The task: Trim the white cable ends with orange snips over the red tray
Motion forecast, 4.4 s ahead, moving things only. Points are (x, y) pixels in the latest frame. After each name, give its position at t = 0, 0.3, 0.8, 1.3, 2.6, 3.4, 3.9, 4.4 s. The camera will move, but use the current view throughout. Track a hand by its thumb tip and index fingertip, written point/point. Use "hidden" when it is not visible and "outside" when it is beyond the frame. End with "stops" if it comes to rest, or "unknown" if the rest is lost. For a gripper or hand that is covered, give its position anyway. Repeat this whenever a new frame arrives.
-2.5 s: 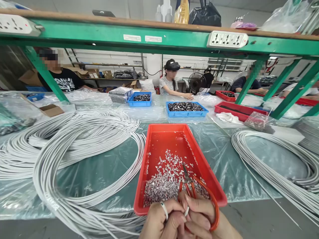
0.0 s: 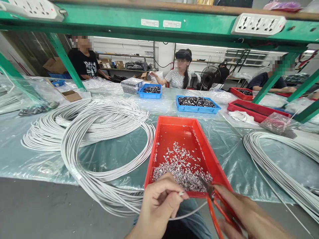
orange-handled snips: (215, 202) (225, 201) (210, 198) (205, 203) (213, 194) (223, 211) (207, 209) (213, 204)
bundle of white cables: (177, 206) (197, 199) (187, 203) (185, 203) (187, 208) (185, 194) (185, 195) (177, 196)
left hand: (182, 189)/(187, 196) (199, 194)/(189, 202) (188, 188)/(192, 189) (179, 191)/(182, 197) (184, 190)/(188, 192) (192, 187)/(192, 190) (188, 187)/(188, 197) (182, 187)/(181, 194)
right hand: (222, 209)/(211, 184) (201, 203)/(198, 195) (185, 195)/(191, 202) (181, 199)/(187, 198) (183, 190)/(183, 197) outside/(219, 187) (212, 234)/(207, 196) (214, 213)/(207, 191)

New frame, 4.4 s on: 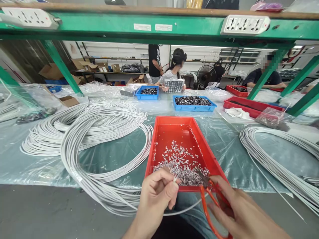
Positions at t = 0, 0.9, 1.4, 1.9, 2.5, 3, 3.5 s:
orange-handled snips: (209, 196) (223, 166) (220, 176) (217, 188) (209, 167) (211, 171) (214, 175)
bundle of white cables: (173, 189) hidden hidden (182, 179) (186, 181) (185, 180) (184, 179)
right hand: (210, 204)/(203, 185) (205, 189)/(208, 184) unknown

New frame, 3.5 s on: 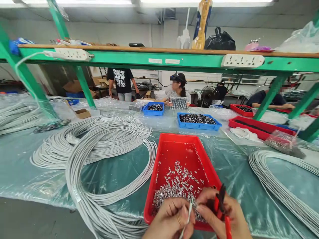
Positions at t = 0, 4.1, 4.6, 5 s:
bundle of white cables: (189, 212) (190, 225) (185, 217) (183, 209)
left hand: (188, 209)/(191, 225) (206, 232)/(211, 237) (207, 231)/(203, 232) (199, 223)/(201, 238)

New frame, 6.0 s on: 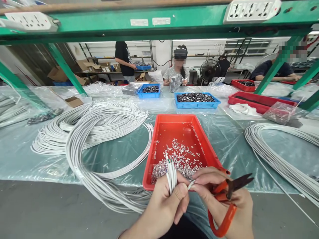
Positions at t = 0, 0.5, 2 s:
left hand: (189, 182)/(189, 193) (189, 181)/(190, 194) (184, 180)/(191, 185)

